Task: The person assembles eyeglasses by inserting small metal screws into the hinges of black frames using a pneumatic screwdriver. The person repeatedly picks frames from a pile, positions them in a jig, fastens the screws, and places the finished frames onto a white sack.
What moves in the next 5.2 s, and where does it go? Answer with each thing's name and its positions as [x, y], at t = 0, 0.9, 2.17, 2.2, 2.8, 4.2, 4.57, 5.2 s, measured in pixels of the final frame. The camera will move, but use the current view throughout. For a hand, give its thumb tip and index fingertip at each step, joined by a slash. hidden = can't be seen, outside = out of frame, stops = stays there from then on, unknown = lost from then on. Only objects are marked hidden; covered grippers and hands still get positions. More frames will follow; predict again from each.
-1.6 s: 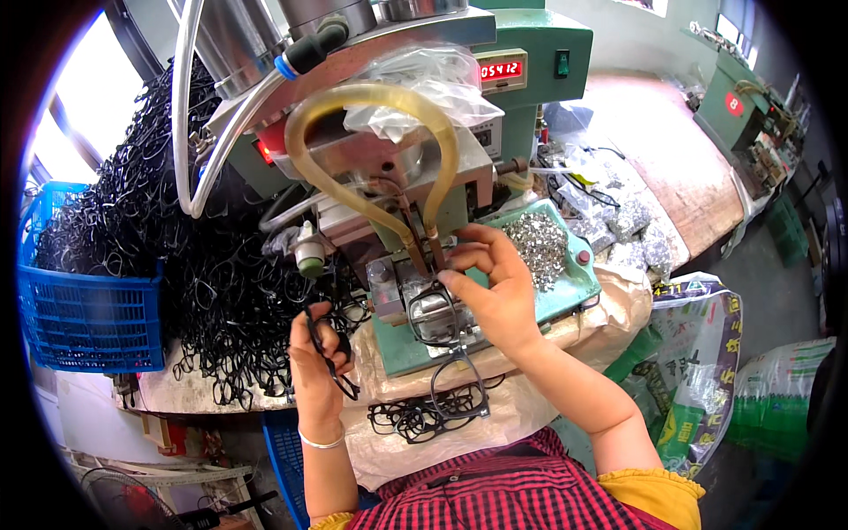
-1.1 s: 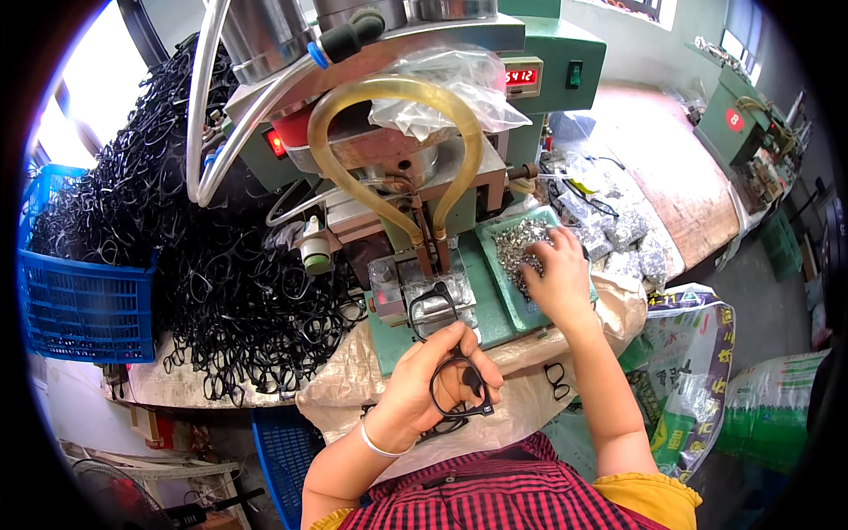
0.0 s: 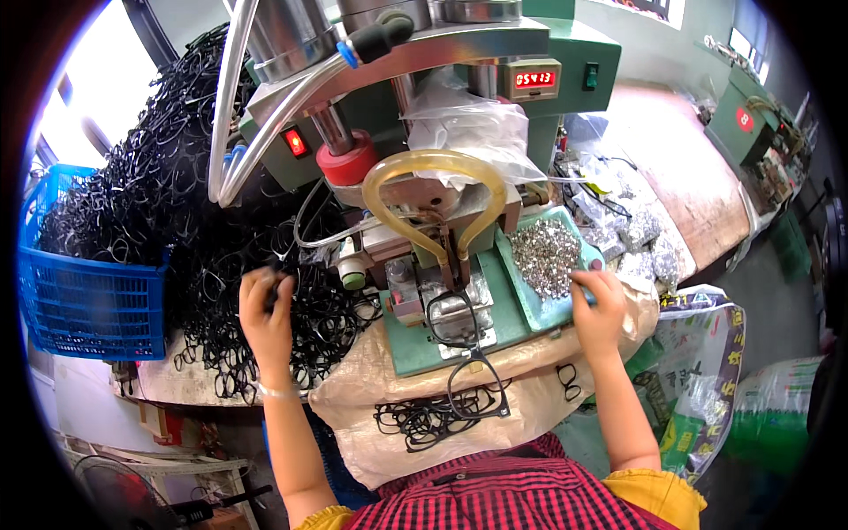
black eyeglass frame: [276, 276] [275, 297] [472, 354] [472, 354] [472, 354] hidden hidden hidden
black eyeglass frame: hidden hidden hidden hidden [306, 308] [475, 352] stops
left hand: [288, 285]/[287, 285] [270, 288]/[302, 280] [249, 266]/[204, 252] [265, 261]/[234, 245] [319, 306]/[321, 300] [374, 293]/[317, 266] [249, 251]/[234, 245] [304, 303]/[306, 297]
right hand: [577, 286]/[576, 278] [460, 288]/[472, 238] [552, 270]/[550, 260] [548, 268]/[546, 259] [491, 274]/[494, 254] [555, 265]/[556, 259] [548, 267]/[548, 259] [488, 274]/[493, 254]

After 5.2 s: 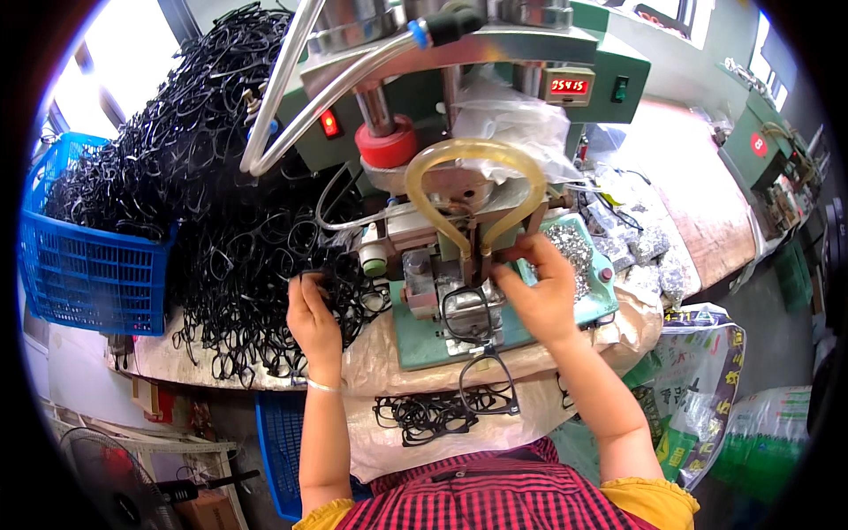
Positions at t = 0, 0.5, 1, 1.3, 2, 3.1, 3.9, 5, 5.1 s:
black eyeglass frame: [315, 281] [297, 288] [472, 348] [497, 345] [498, 346] hidden hidden hidden hidden
black eyeglass frame: hidden hidden hidden hidden hidden [344, 323] [476, 353] stops
left hand: [314, 289]/[316, 283] [309, 263]/[328, 259] [487, 329]/[497, 345] [470, 342]/[475, 347] [275, 260]/[269, 262] [391, 316]/[392, 307] [376, 386]/[374, 375] [307, 299]/[315, 290] [314, 314]/[316, 305]
right hand: [502, 273]/[508, 254] [480, 290]/[492, 240] [563, 261]/[571, 259] [580, 261]/[578, 257] [548, 266]/[549, 257] [489, 300]/[496, 254] [553, 270]/[556, 263] [494, 271]/[497, 253] [485, 277]/[504, 240]

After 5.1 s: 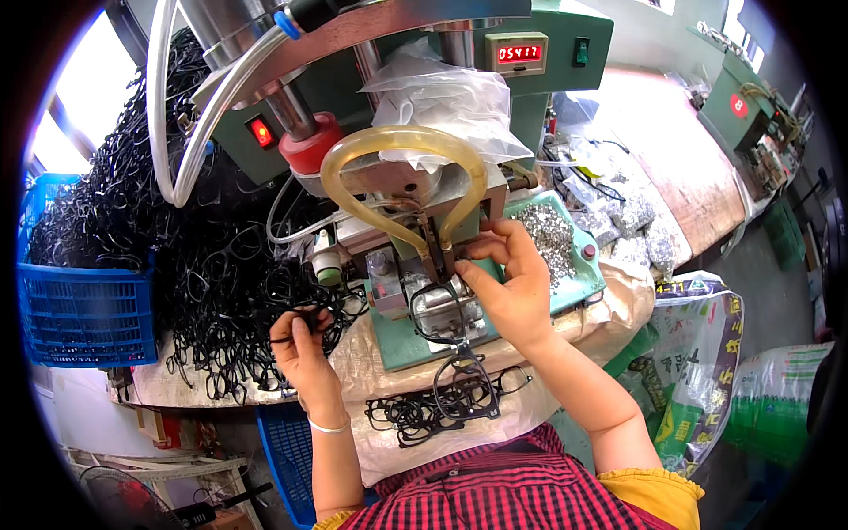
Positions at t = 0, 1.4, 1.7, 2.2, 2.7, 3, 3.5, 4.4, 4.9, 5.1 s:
black eyeglass frame: [313, 321] [463, 346] [463, 346] [458, 349] [451, 373] [478, 381] [457, 383] hidden hidden hidden
black eyeglass frame: hidden hidden hidden hidden hidden hidden hidden hidden [405, 372] [454, 346]
left hand: [292, 323]/[293, 313] [255, 284]/[251, 275] [336, 321]/[332, 312] [466, 383]/[458, 354] [450, 393]/[475, 388] [434, 399]/[457, 392] [445, 378]/[451, 353] [273, 254]/[262, 266] [407, 387]/[380, 377] [467, 367]/[450, 354]
right hand: [460, 270]/[477, 228] [549, 236]/[549, 228] [566, 269]/[566, 258] [463, 265]/[473, 229] [461, 282]/[469, 240] [467, 356]/[478, 356] [457, 374]/[467, 372] [529, 331]/[533, 319] [543, 255]/[548, 252] [537, 255]/[544, 248]

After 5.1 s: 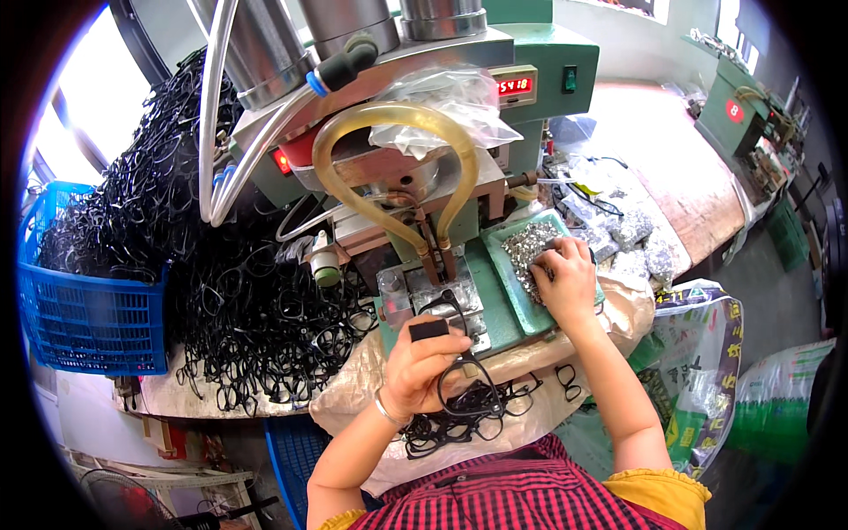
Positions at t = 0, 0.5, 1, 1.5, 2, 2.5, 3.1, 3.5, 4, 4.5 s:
black eyeglass frame: hidden hidden hidden [281, 290] [301, 333] [461, 357] stops
black eyeglass frame: hidden hidden hidden hidden hidden hidden hidden hidden [304, 327] [301, 350]
left hand: [470, 373]/[454, 361] [464, 371]/[461, 359] [277, 273]/[281, 263] [289, 287]/[288, 286] [296, 334]/[298, 324] [451, 375]/[465, 361] [375, 357]/[369, 341] [290, 287]/[294, 274] [294, 322]/[303, 311] [311, 333]/[314, 318]
right hand: [537, 269]/[544, 262] [532, 263]/[529, 254] [529, 256]/[531, 248] [567, 304]/[565, 295] [463, 286]/[474, 242] [532, 276]/[536, 261] [491, 224]/[512, 220] [525, 259]/[532, 254] [551, 273]/[554, 270] [455, 285]/[467, 243]

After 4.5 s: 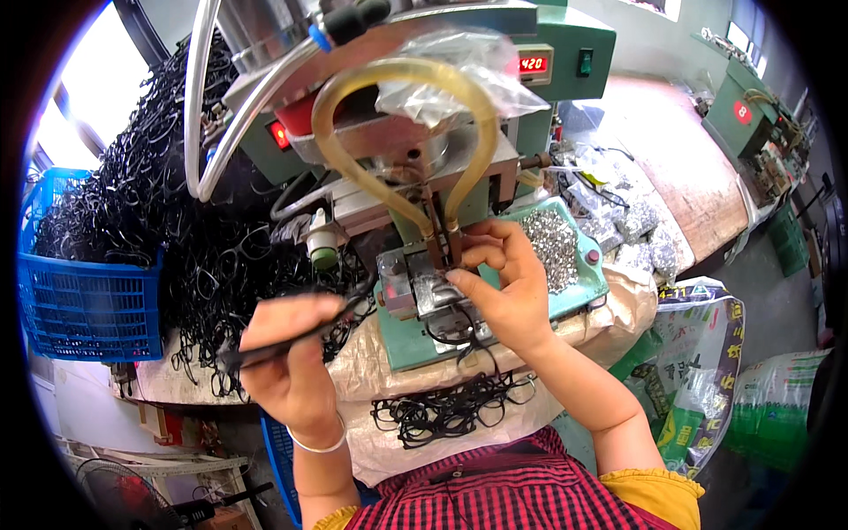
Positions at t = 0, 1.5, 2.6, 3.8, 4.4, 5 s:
black eyeglass frame: [294, 339] [476, 336] hidden hidden hidden hidden
black eyeglass frame: hidden hidden [432, 425] [462, 346] [462, 346] hidden
black eyeglass frame: hidden hidden hidden hidden [317, 303] [413, 387]
left hand: [302, 323]/[306, 307] [240, 242]/[241, 242] [407, 353]/[432, 394] [192, 267]/[182, 274] [318, 296]/[317, 296] [410, 384]/[409, 384]
right hand: [454, 272]/[468, 229] [527, 250]/[527, 240] [470, 295]/[471, 246] [526, 245]/[527, 238] [474, 264]/[477, 243] [473, 290]/[475, 249]

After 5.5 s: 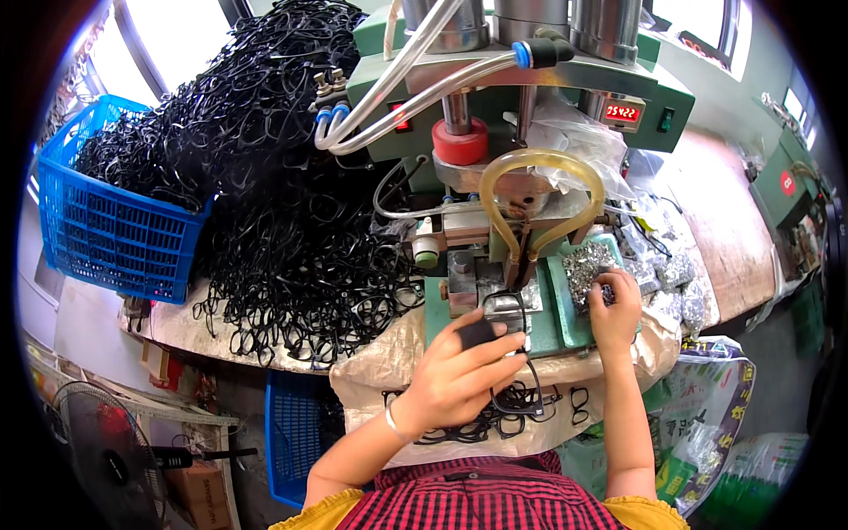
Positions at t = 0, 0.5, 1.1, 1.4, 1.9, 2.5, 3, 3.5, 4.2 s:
black eyeglass frame: hidden hidden hidden [353, 282] [478, 408] [507, 352] [505, 353] [505, 353] hidden
black eyeglass frame: hidden hidden hidden hidden hidden hidden hidden [361, 284] [418, 352]
left hand: [506, 376]/[516, 361] [371, 278]/[373, 273] [388, 295]/[385, 290] [357, 267]/[361, 260] [481, 358]/[497, 381] [494, 353]/[524, 385] [368, 315]/[357, 319] [345, 264]/[350, 266] [464, 379]/[466, 373]
right hand: [598, 286]/[604, 281] [585, 272]/[586, 264] [593, 323]/[596, 312] [529, 283]/[542, 256] [537, 307]/[544, 270] [585, 270]/[587, 257] [581, 261]/[580, 254] [583, 318]/[584, 305] [521, 296]/[541, 255]

